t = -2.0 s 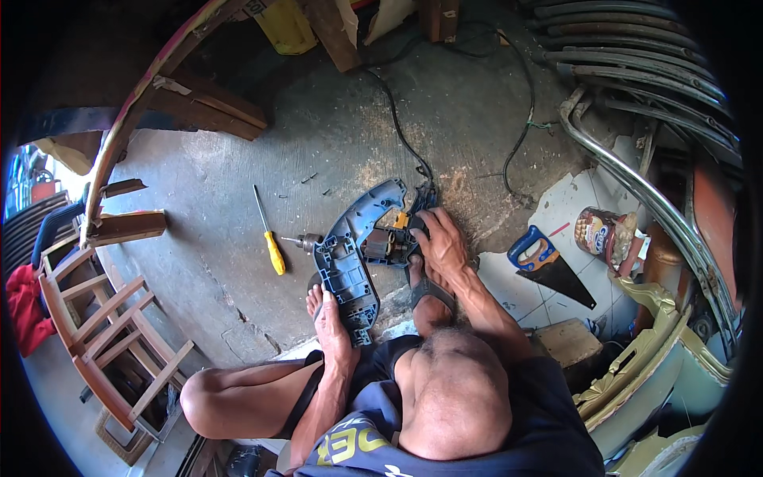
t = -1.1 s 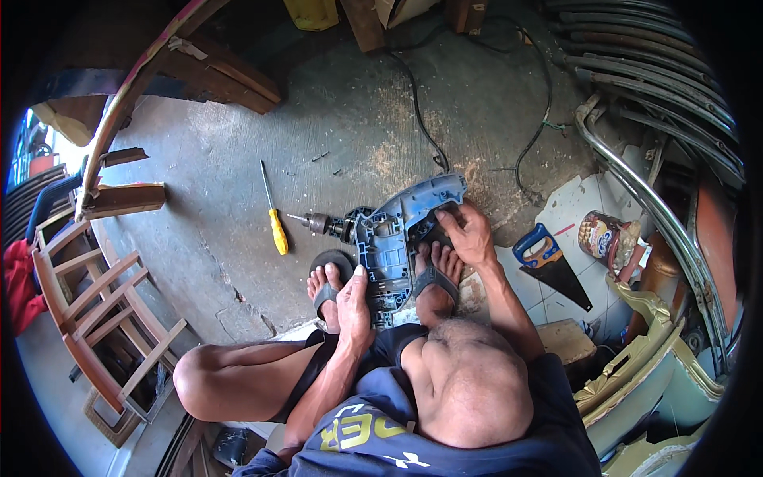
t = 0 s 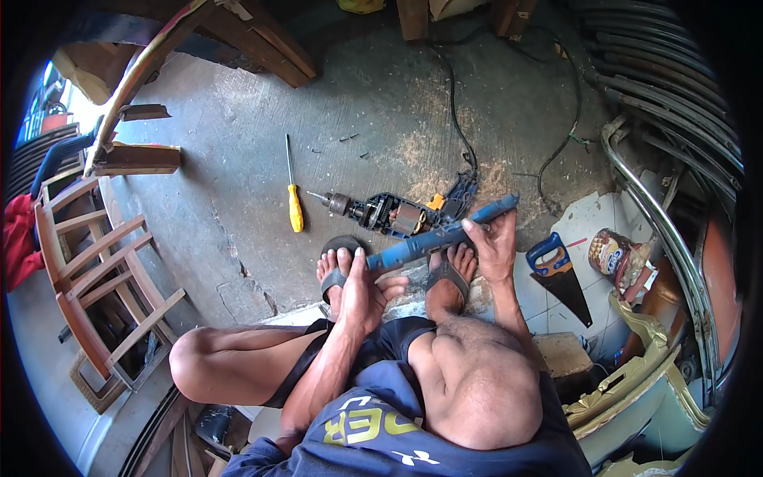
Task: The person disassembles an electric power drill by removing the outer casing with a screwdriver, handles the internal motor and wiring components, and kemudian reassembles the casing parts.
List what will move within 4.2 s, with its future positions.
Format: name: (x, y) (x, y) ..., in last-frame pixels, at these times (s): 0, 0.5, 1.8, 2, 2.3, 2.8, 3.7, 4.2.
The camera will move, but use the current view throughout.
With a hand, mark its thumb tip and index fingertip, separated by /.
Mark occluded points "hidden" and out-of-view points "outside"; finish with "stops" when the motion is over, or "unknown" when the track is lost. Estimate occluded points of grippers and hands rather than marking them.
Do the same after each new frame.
blue electric drill: (399, 216) (399, 216) (424, 210) (422, 211) (425, 206) (411, 201) (410, 185) (378, 203)
blue drill casing half: (427, 241) (415, 221) (416, 219) (415, 219) (416, 219) (416, 223) (413, 221) hidden
left hand: (367, 252)/(390, 256) (365, 228)/(370, 239) (371, 226)/(368, 231) (373, 224)/(371, 233) (375, 223)/(370, 233) (388, 221)/(379, 232) (393, 221)/(372, 237) (394, 222)/(370, 232)
right hand: (468, 224)/(485, 202) (447, 204)/(461, 194) (448, 209)/(477, 189) (450, 207)/(476, 189) (465, 179)/(479, 175) (464, 186)/(481, 182) (445, 144)/(461, 124) (402, 182)/(416, 150)

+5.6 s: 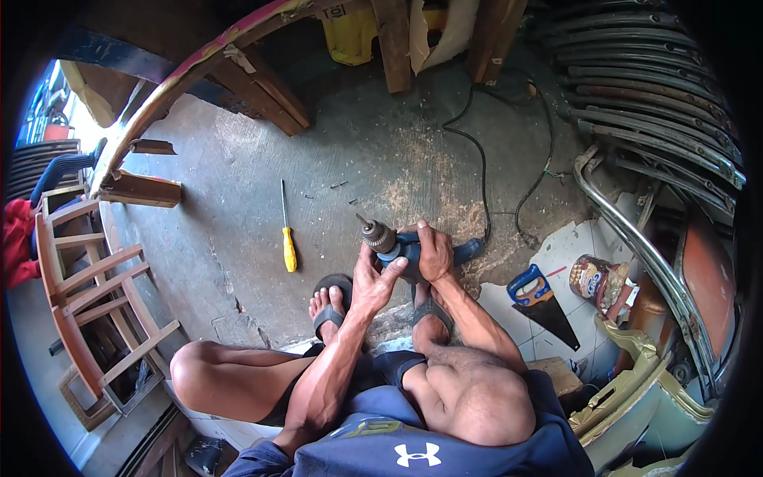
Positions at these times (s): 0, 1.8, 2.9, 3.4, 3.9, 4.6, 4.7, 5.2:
blue electric drill: (408, 249) (381, 236) (396, 252) (396, 252) (396, 252) (391, 250) stops
yellow-handled screwdriver: (287, 238) (287, 238) (287, 238) (287, 238) (293, 229) (519, 264) (519, 261) (502, 241)
left hand: (406, 260)/(388, 231) (341, 228)/(339, 229) (344, 195)/(342, 191) (425, 214)/(431, 212) (456, 265)/(458, 267) (449, 227)/(448, 221) stops
right hand: (421, 221)/(407, 233) (396, 211)/(412, 180) (507, 273)/(508, 265) (482, 239)/(481, 230) (287, 266)/(282, 260) (525, 273)/(549, 258) (523, 270)/(546, 256) (501, 248)/(523, 231)

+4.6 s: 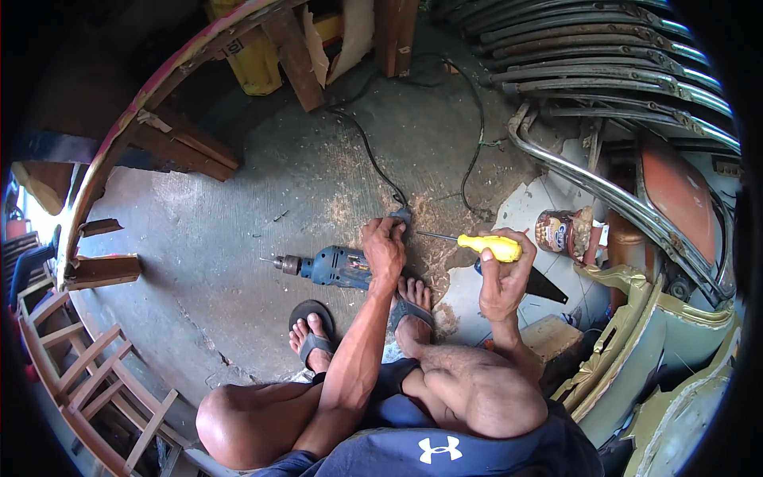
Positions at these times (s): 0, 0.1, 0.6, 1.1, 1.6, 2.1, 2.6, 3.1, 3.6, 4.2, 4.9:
yellow-handled screwdriver: (477, 243) (476, 240) (453, 226) (424, 222) (408, 231) (441, 229) (435, 227) (428, 228) (438, 230) (424, 225) (431, 231)
right hand: (485, 250)/(505, 229) (483, 248)/(502, 227) (454, 233)/(471, 210) (434, 234)/(430, 212) (423, 239)/(417, 222) (453, 238)/(453, 218) (448, 238)/(444, 218) (445, 241)/(439, 222) (454, 242)/(452, 223) (437, 236)/(439, 220) (432, 236)/(442, 208)

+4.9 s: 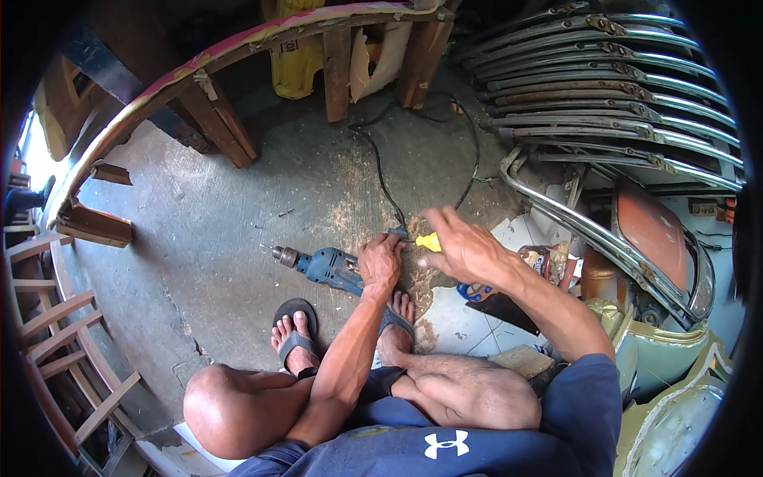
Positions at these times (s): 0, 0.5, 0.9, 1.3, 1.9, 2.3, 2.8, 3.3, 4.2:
right hand: (429, 243)/(439, 221) (438, 241)/(448, 218) (428, 244)/(442, 219) (448, 239)/(450, 225) (438, 247)/(439, 225) (434, 251)/(446, 231) (439, 246)/(451, 233) (432, 249)/(449, 232) (435, 252)/(432, 223)

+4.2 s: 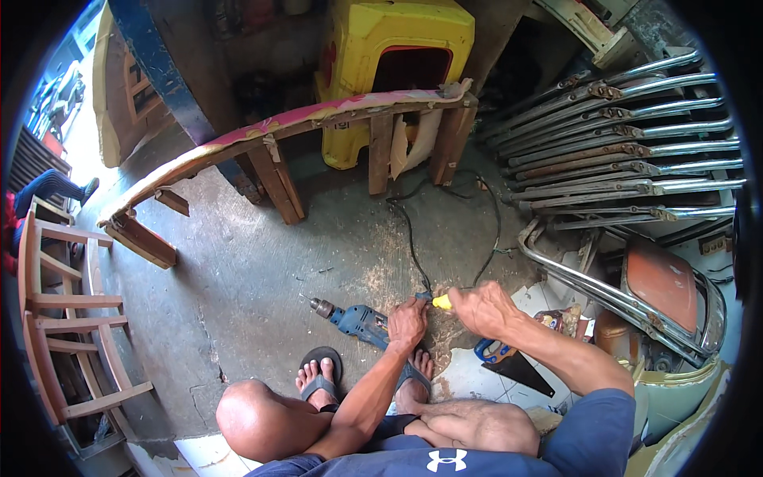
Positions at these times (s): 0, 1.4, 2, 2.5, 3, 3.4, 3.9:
yellow-handled screwdriver: (442, 302) (442, 300) (443, 298) (442, 297) (397, 284) (387, 248) (507, 158)
black power cord: (494, 248) (494, 248) (494, 248) (494, 248) (482, 283) (625, 271) (669, 274)
left hand: (426, 307)/(424, 303) (425, 307)/(423, 303) (425, 307)/(422, 305) (422, 305)/(419, 303) (415, 298)/(416, 295) (430, 257)/(430, 253) (558, 202)/(552, 204)
right hand: (452, 313)/(451, 288) (446, 306)/(455, 291) (448, 305)/(456, 283) (458, 269)/(466, 294) (471, 296)/(477, 293) (666, 249)/(668, 247) (735, 252)/(735, 255)

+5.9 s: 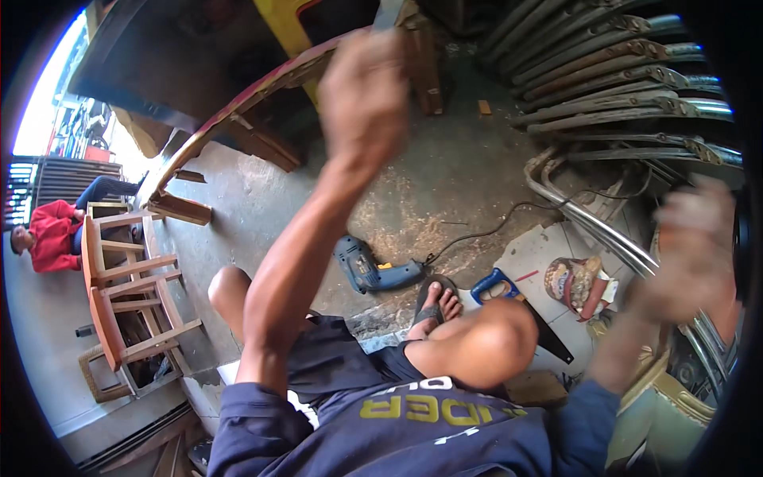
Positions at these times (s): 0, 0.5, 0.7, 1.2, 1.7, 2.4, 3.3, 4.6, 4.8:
yellow-handled screwdriver: (387, 14) (123, 262) (127, 262) (266, 259) stops
left hand: (391, 43)/(404, 66) (144, 312)/(161, 314) (150, 313)/(167, 316) (293, 271)/(278, 268) (359, 245)/(350, 251) stops

